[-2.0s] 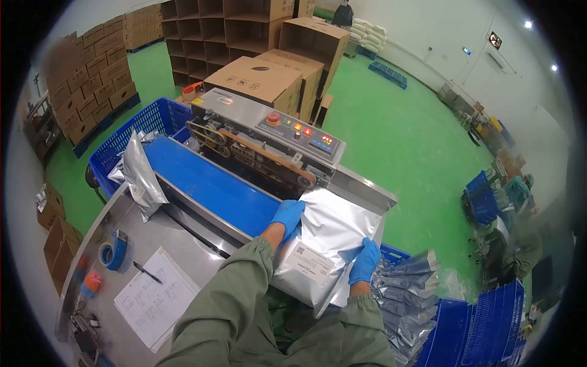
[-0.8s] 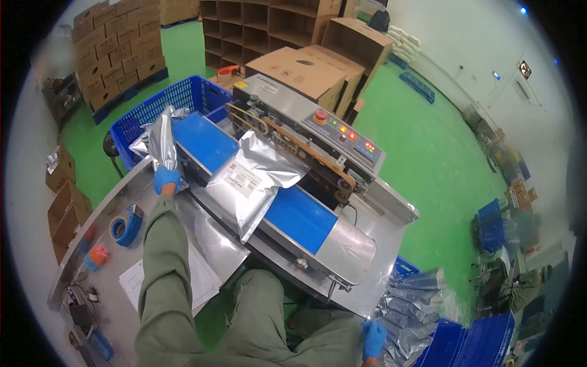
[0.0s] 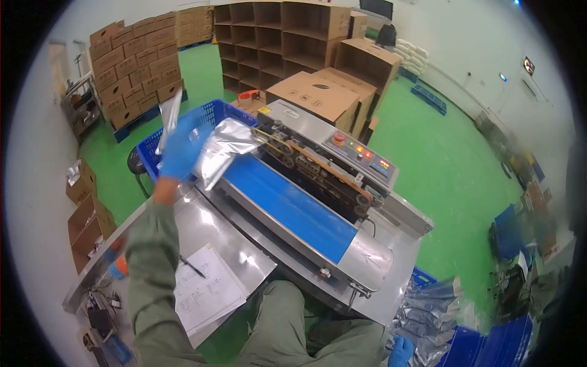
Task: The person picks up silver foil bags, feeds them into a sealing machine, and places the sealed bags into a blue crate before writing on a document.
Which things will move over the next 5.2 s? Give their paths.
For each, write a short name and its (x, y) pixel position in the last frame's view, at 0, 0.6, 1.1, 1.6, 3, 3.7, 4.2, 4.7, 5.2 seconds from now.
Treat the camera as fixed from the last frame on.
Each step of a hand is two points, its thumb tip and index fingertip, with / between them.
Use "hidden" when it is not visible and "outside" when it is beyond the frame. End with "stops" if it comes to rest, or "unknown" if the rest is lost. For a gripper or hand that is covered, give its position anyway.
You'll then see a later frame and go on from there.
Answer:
silver foil bag: (223, 149) (223, 149) (223, 149) (223, 149) (223, 149) (223, 149) (199, 146) (201, 128) hidden
silver foil bag: hidden hidden (378, 361) (411, 349) (386, 260) (331, 240) (287, 206) stops
left hand: (209, 128)/(201, 113) (317, 329)/(321, 319) (321, 335)/(327, 325) (358, 346)/(366, 334) (378, 215)/(379, 222) (330, 188)/(328, 196) (224, 175)/(224, 160) (196, 137)/(193, 122) (222, 196)/(232, 179)
right hand: (400, 339)/(400, 339) outside (397, 365)/outside (443, 340)/(437, 346) (432, 264)/(426, 270) (410, 282)/(405, 281) (398, 356)/(402, 356) (386, 346)/(388, 348) outside

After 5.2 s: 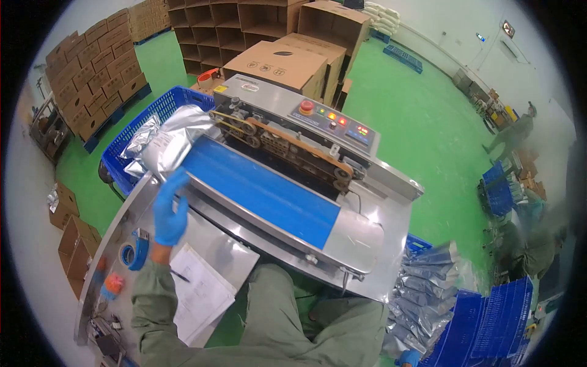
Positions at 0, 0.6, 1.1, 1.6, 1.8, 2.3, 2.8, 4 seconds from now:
silver foil bag: hidden (428, 292) (394, 264) (404, 277) (395, 246) (344, 233) (281, 215) (159, 137)
left hand: (180, 199)/(185, 178) (416, 323)/(430, 285) (405, 278)/(408, 269) (410, 274)/(413, 269) (414, 221)/(415, 224) (340, 194)/(342, 200) (294, 164)/(290, 168) (420, 274)/(428, 246)
right hand: (406, 344)/(407, 346) (479, 311)/(477, 304) (453, 288)/(455, 280) (462, 300)/(460, 299) (467, 273)/(462, 276) (407, 235)/(402, 241) (410, 246)/(403, 246) (494, 249)/(496, 248)

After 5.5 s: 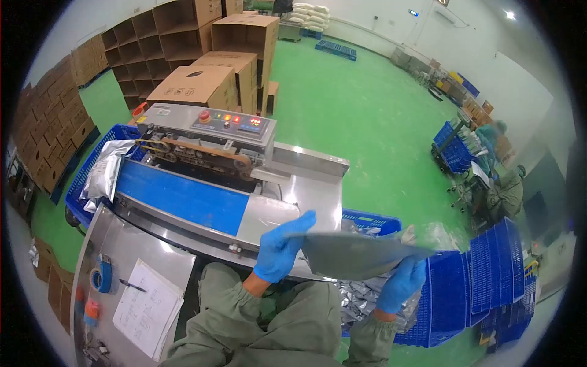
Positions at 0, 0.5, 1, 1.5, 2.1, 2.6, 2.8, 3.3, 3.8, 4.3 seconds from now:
silver foil bag: (356, 254) (274, 220) (232, 208) (187, 186) (115, 183) (115, 183) (112, 173) (94, 164) hidden hidden
silver foil bag: hidden hidden hidden (375, 237) (358, 244) (297, 264) (282, 247) (280, 231) (363, 242) (351, 259)
left hand: (301, 230)/(308, 225) (250, 186)/(252, 193) (209, 167)/(211, 174) (172, 201)/(161, 186) (358, 256)/(352, 227) (161, 205)/(146, 186) (122, 197)/(125, 180) (169, 192)/(170, 180) (340, 255)/(341, 244) (313, 261)/(310, 250)
right hand: (407, 256)/(401, 253) (321, 200)/(315, 211) (368, 215)/(367, 210) (399, 235)/(403, 237) (406, 207)/(405, 213) (349, 238)/(351, 239) (350, 235)/(353, 236) (354, 249)/(359, 244) (368, 262)/(363, 251) (388, 258)/(385, 260)

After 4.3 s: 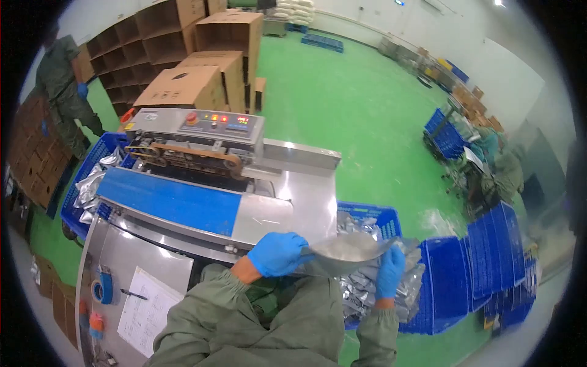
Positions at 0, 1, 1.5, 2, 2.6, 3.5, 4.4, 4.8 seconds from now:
silver foil bag: (347, 254) (239, 214) (181, 194) (97, 177) (97, 177) (97, 177) hidden hidden
silver foil bag: hidden hidden (381, 246) (387, 225) (327, 253) (338, 244) (252, 219) (204, 210)
left hand: (309, 257)/(306, 247) (210, 172)/(214, 179) (189, 208)/(177, 191) (305, 232)/(303, 207) (329, 247)/(322, 227) (305, 239)/(310, 229) (217, 173)/(220, 177) (182, 196)/(172, 183)
right hand: (386, 249)/(382, 252) (316, 197)/(311, 198) (393, 252)/(398, 251) (426, 208)/(426, 207) (334, 233)/(333, 226) (381, 252)/(378, 249) (300, 190)/(292, 196) (396, 263)/(409, 260)

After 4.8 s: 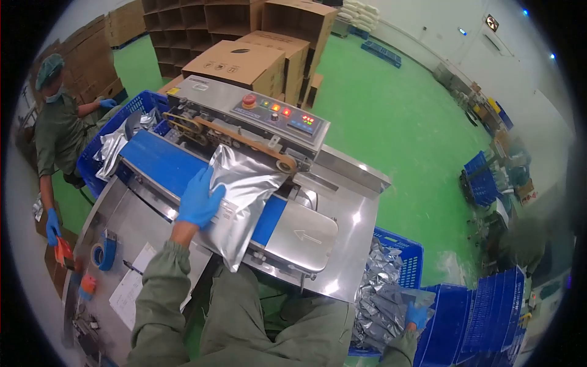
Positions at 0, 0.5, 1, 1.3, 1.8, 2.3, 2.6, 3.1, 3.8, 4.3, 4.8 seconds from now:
silver foil bag: (237, 202) (124, 143) (124, 143) (124, 143) (124, 143) (124, 143) (124, 143) (124, 143) (124, 143) hidden hidden
silver foil bag: (415, 299) (425, 299) (384, 322) (380, 311) (367, 320) (318, 241) (301, 234) (239, 203) (116, 151) stops
silver foil bag: hidden hidden hidden hidden hidden hidden hidden (413, 319) outside (351, 364) (410, 299)
left hand: (221, 188)/(211, 169) (349, 284)/(356, 252) (369, 301)/(369, 272) (366, 292)/(368, 282) (340, 287)/(343, 281) (297, 183)/(298, 192) (279, 173)/(279, 182) (224, 182)/(212, 170) (361, 310)/(371, 282) (366, 298)/(369, 270) (374, 286)/(379, 271)
right hand: (411, 304)/(424, 303) (459, 280)/(458, 287) (388, 282)/(393, 292) (425, 292)/(437, 276) (416, 299)/(419, 291) (371, 224)/(368, 233) (352, 209)/(348, 211) (413, 313)/(429, 310) (452, 293)/(455, 294) (392, 267)/(391, 273) (402, 294)/(408, 276)

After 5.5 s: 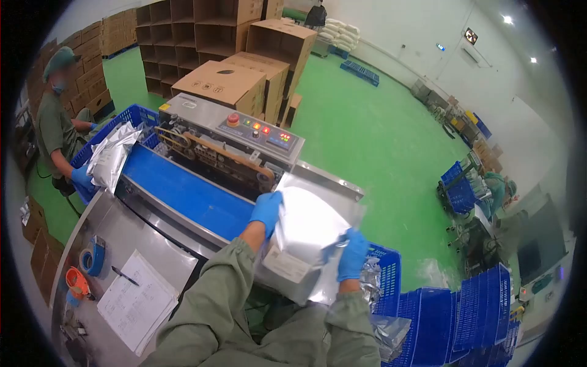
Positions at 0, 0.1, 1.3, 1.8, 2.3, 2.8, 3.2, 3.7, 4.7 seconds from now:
silver foil bag: (305, 234) (294, 240) (107, 151) (107, 151) (107, 151) (107, 151) hidden hidden hidden
silver foil bag: hidden hidden (385, 328) (387, 300) (355, 288) (355, 294) (296, 235) (253, 224) (146, 181)
silver foil bag: hidden hidden hidden hidden hidden hidden hidden (382, 337) (399, 318)
left hand: (280, 194)/(283, 200) (272, 197)/(275, 205) (229, 245)/(222, 218) (360, 298)/(361, 269) (350, 284)/(345, 269) (321, 282)/(317, 279) (276, 193)/(277, 204) (236, 172)/(237, 184) (316, 286)/(320, 258)
right hand: (351, 231)/(345, 237) (335, 233)/(330, 240) (401, 317)/(414, 312) (420, 273)/(417, 279) (421, 278)/(422, 268) (400, 292)/(399, 285) (345, 233)/(339, 240) (346, 246)/(340, 245) (435, 308)/(441, 307)

